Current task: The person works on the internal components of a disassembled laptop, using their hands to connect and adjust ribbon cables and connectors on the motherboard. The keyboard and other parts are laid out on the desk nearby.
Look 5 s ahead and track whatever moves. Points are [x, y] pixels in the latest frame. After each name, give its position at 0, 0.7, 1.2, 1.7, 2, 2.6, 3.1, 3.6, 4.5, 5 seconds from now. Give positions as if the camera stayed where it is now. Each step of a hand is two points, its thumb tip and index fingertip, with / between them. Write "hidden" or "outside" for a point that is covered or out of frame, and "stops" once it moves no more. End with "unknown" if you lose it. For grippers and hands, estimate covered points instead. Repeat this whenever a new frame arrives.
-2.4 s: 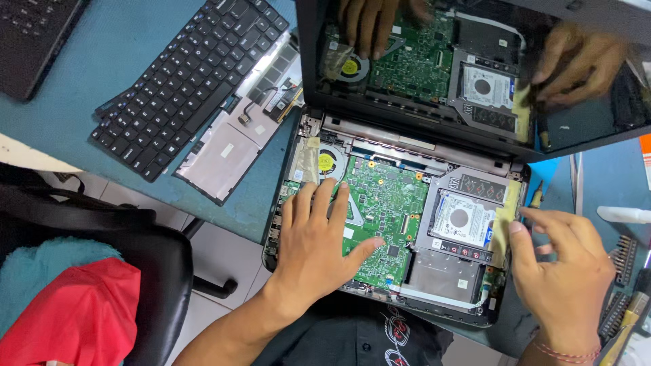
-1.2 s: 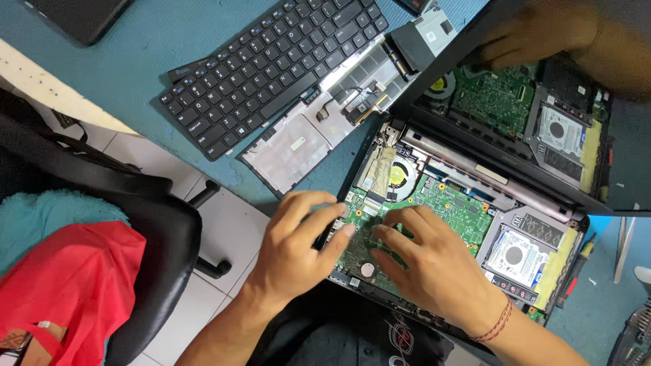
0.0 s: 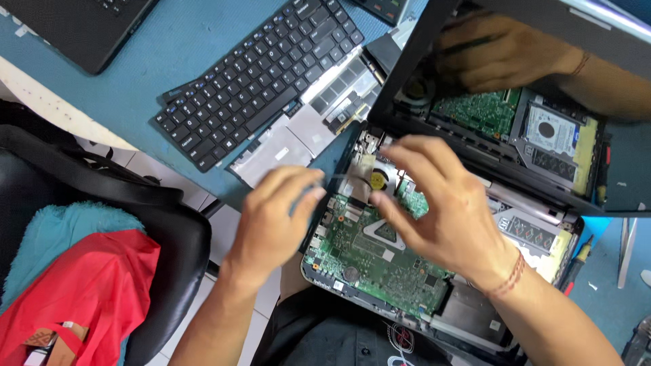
black power jack cable with white plug: [344, 180] [401, 261] [392, 223] [394, 221] [390, 221] [401, 196] [402, 213] hidden hidden hidden
left hand: [319, 190]/[321, 172] [389, 264]/[396, 247] [375, 230]/[374, 212] [380, 228]/[381, 213] [380, 231]/[382, 213] [352, 221]/[349, 217] [349, 214]/[346, 214] [356, 205]/[352, 213] [359, 217]/[358, 209] [359, 212]/[356, 212]
right hand: [373, 195]/[384, 149] [403, 270]/[404, 260] [412, 238]/[396, 224] [410, 241]/[400, 217] [406, 228]/[396, 225] [418, 200]/[408, 192] [409, 218]/[403, 215] [375, 228]/[375, 214] [370, 206]/[368, 208] [371, 206]/[369, 209]

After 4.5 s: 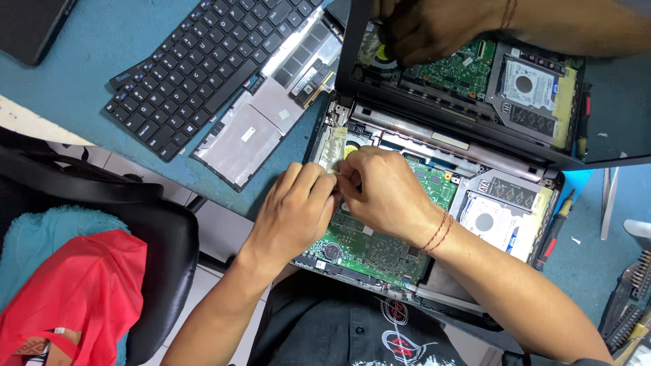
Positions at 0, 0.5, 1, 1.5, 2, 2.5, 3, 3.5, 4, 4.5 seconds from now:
left hand: [334, 192]/[332, 184] [333, 187]/[330, 187] [346, 191]/[324, 204] [338, 193]/[332, 194] [328, 186]/[326, 189] [331, 190]/[322, 190] [332, 187]/[331, 189] [331, 192]/[334, 186] [330, 194]/[328, 189] [331, 198]/[326, 187]
right hand: [346, 180]/[344, 182] [346, 179]/[345, 184] [380, 213]/[373, 190] [374, 195]/[373, 196] [368, 192]/[370, 188] [337, 183]/[337, 184] [341, 180]/[340, 185] stops

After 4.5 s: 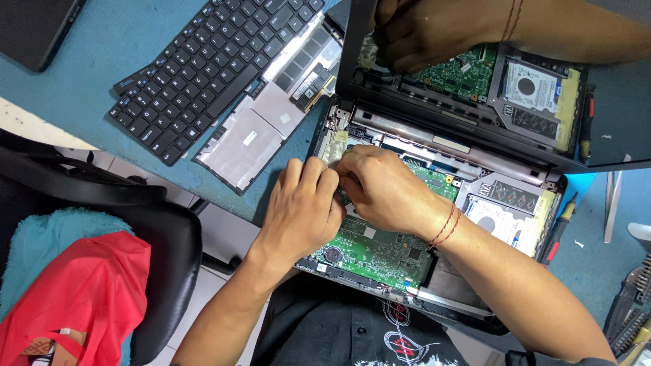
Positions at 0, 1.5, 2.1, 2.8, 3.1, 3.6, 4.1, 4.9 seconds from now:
left hand: [332, 202]/[327, 191] [333, 203]/[326, 189] [332, 205]/[324, 189] [331, 195]/[325, 189] [324, 176]/[330, 166] [326, 178]/[332, 178] [327, 175]/[328, 180] [325, 153]/[333, 152]
right hand: [344, 179]/[340, 184] [342, 179]/[341, 183] [344, 179]/[342, 183] [342, 186]/[343, 189] [343, 183]/[341, 184] [339, 185]/[342, 183] [339, 182]/[346, 180] [378, 213]/[373, 198]

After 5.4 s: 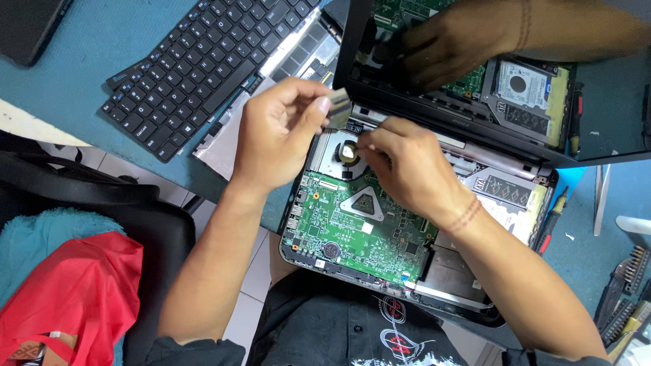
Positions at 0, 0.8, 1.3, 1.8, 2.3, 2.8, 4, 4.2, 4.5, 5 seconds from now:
black power jack cable with white plug: [351, 150] [341, 125] hidden hidden hidden [327, 120] [340, 176] [346, 190] [367, 182] [373, 214]
taped display ribbon cable: [338, 109] [345, 97] [343, 102] [348, 109] [348, 103] [341, 98] [333, 149] [326, 157] stops
left hand: [325, 101]/[333, 97] [334, 86]/[342, 81] [308, 123]/[334, 93] [324, 128]/[330, 117] [324, 125]/[330, 110] [321, 124]/[326, 110] [320, 195]/[315, 154] [313, 204]/[308, 165] [341, 209]/[347, 180] [379, 224]/[368, 205]
right hand: [364, 153]/[360, 150] [352, 130]/[362, 123] [346, 127]/[357, 129] [346, 127]/[347, 124] [346, 119]/[350, 126] [343, 120]/[348, 126] [353, 176]/[345, 178] [363, 190]/[355, 190] [378, 183]/[372, 177] [375, 207]/[378, 204]

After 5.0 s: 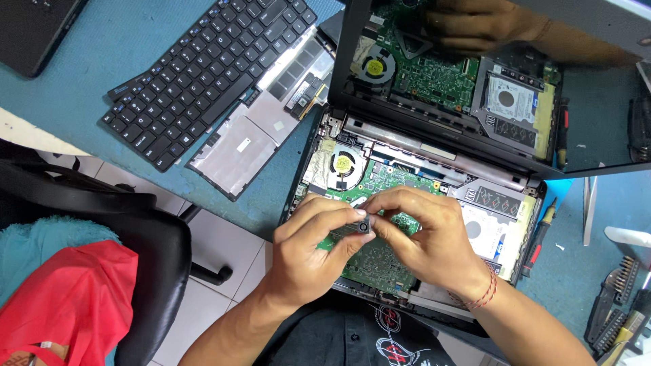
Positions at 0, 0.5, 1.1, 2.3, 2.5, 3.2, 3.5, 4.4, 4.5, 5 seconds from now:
black power jack cable with white plug: [364, 224] [362, 215] [366, 212] [360, 146] [358, 143] [353, 143] [348, 154] [329, 138] [328, 138] [334, 127]
taped display ribbon cable: [319, 168] [319, 168] [319, 168] [319, 168] [319, 168] [319, 168] [329, 158] [326, 105] [326, 105] [332, 102]
left hand: [369, 233]/[359, 214] [360, 227]/[354, 204] [356, 217]/[357, 199] [334, 145]/[340, 133] [339, 140]/[342, 129] [323, 149]/[330, 136] [343, 164]/[345, 145] [314, 103]/[317, 103] [317, 100]/[319, 100] [322, 99]/[327, 97]
right hand: [366, 217]/[369, 214] [372, 219]/[374, 215] [377, 222]/[376, 211] [393, 186]/[392, 169] [380, 176]/[380, 166] [379, 179]/[379, 167] [357, 157]/[350, 150] [345, 140]/[344, 141] [344, 138]/[343, 137] [340, 134]/[340, 136]

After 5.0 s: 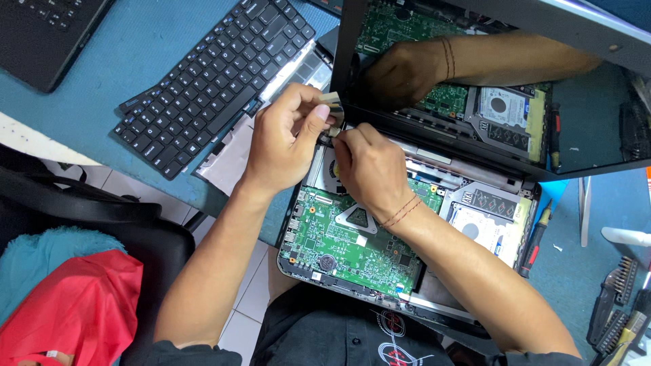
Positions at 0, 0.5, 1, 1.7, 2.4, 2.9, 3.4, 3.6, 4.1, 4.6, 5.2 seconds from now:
black power jack cable with white plug: [334, 134] [334, 133] [327, 136] [317, 136] [315, 142] [313, 142] [321, 135] [323, 138] [329, 135] [324, 137] [323, 134]
taped display ribbon cable: [331, 110] [326, 118] [317, 109] [317, 109] [317, 109] [317, 109] [317, 109] [317, 109] [314, 129] [319, 111] [329, 102]
left hand: [321, 107]/[326, 105] [325, 129]/[331, 104] [319, 143]/[322, 132] [310, 147]/[317, 134] [318, 154]/[318, 137] [311, 152]/[319, 138] [313, 140]/[318, 133] [315, 139]/[320, 134] [316, 141]/[322, 131] [316, 138]/[318, 133] [313, 136]/[318, 129]
right hand: [339, 141]/[340, 143] [337, 137]/[347, 148] [341, 135]/[344, 144] [332, 140]/[326, 140] [325, 142]/[321, 142] [323, 142]/[321, 142] [326, 142]/[320, 143] [332, 144]/[329, 140] [339, 137]/[339, 135] [329, 137]/[330, 127] [336, 128]/[343, 136]

